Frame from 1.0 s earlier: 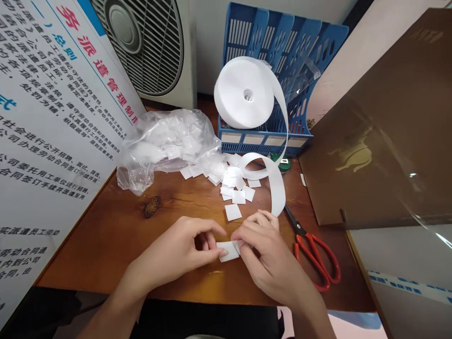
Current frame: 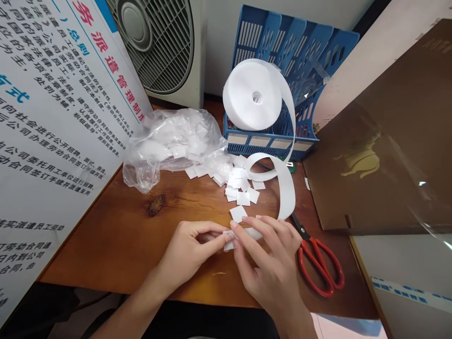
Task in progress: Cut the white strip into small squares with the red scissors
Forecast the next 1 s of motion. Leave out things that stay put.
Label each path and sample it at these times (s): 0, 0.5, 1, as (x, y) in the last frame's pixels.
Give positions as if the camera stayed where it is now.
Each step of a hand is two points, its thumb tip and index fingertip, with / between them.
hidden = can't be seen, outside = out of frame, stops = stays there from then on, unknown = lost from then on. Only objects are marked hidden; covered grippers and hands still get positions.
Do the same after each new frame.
left hand: (231, 237)/(235, 235) (230, 236)/(234, 237) (236, 243)/(236, 254)
right hand: (242, 241)/(233, 225) (244, 241)/(239, 234) (245, 237)/(243, 247)

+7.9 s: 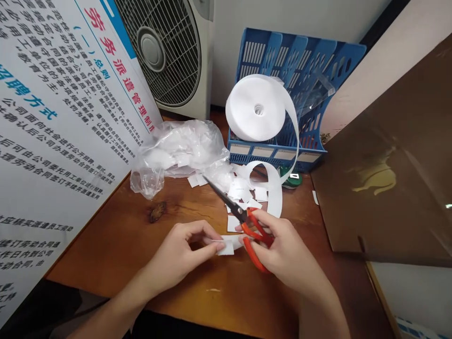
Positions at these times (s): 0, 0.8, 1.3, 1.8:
red-handled scissors: (243, 217) (235, 235) (238, 229) (238, 230)
long white strip: (275, 200) (265, 204) stops
small white square piece: (225, 247) (228, 258) (224, 249) (223, 245)
left hand: (224, 243)/(222, 247) (227, 256)/(226, 253) (228, 246)/(226, 244) (225, 245)/(226, 239)
right hand: (247, 239)/(249, 238) (246, 254)/(246, 254) (244, 250)/(247, 249) (242, 248)/(241, 248)

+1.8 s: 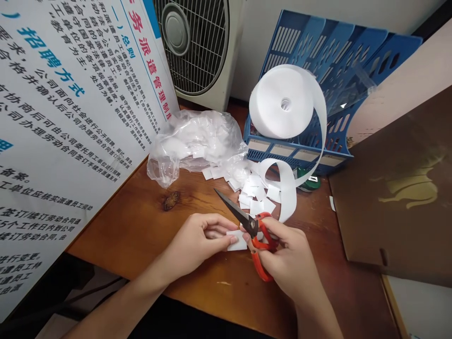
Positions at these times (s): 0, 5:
small white square piece: (237, 240) (228, 248)
left hand: (240, 240)/(239, 235) (230, 242)/(237, 258)

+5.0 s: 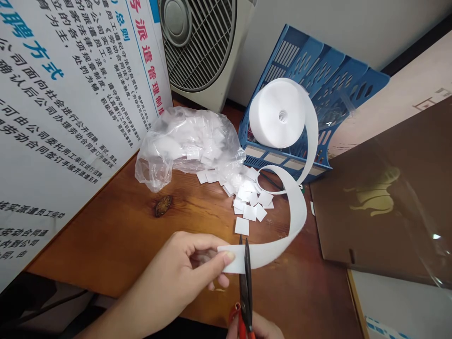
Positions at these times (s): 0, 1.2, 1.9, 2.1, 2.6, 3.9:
red-handled scissors: hidden (277, 274) (319, 195) (312, 197) (252, 225) (250, 223)
long white strip: (297, 217) (276, 235) (291, 234) (297, 237) (301, 215) (294, 213)
small white square piece: (231, 259) (240, 287) (252, 271) (254, 253) (234, 256) (238, 250)
left hand: (234, 254)/(239, 268) (242, 279)/(251, 308) (246, 264)/(249, 270) (247, 254)/(250, 258) (237, 258)/(234, 265) (241, 246)/(243, 245)

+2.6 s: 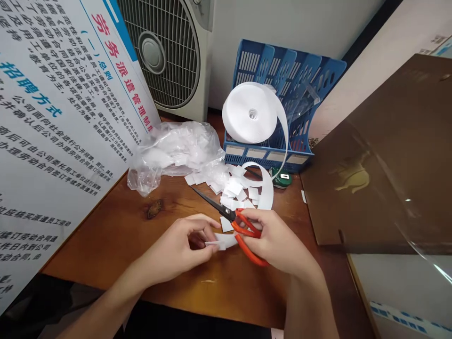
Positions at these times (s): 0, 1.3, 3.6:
long white strip: (266, 198) (261, 197) (260, 210)
small white square piece: (215, 245) (221, 240) (206, 250)
left hand: (218, 247)/(216, 253) (222, 236)/(227, 236) (206, 241)/(210, 259)
right hand: (244, 236)/(239, 236) (226, 236)/(230, 236) unknown

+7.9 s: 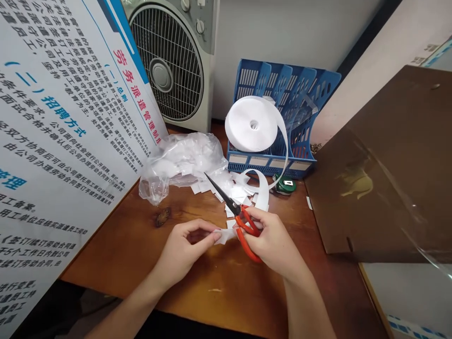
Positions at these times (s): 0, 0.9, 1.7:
long white strip: (263, 198) (253, 199) (253, 201)
right hand: (238, 232)/(238, 228) (225, 240)/(228, 231) (226, 241)/(232, 238)

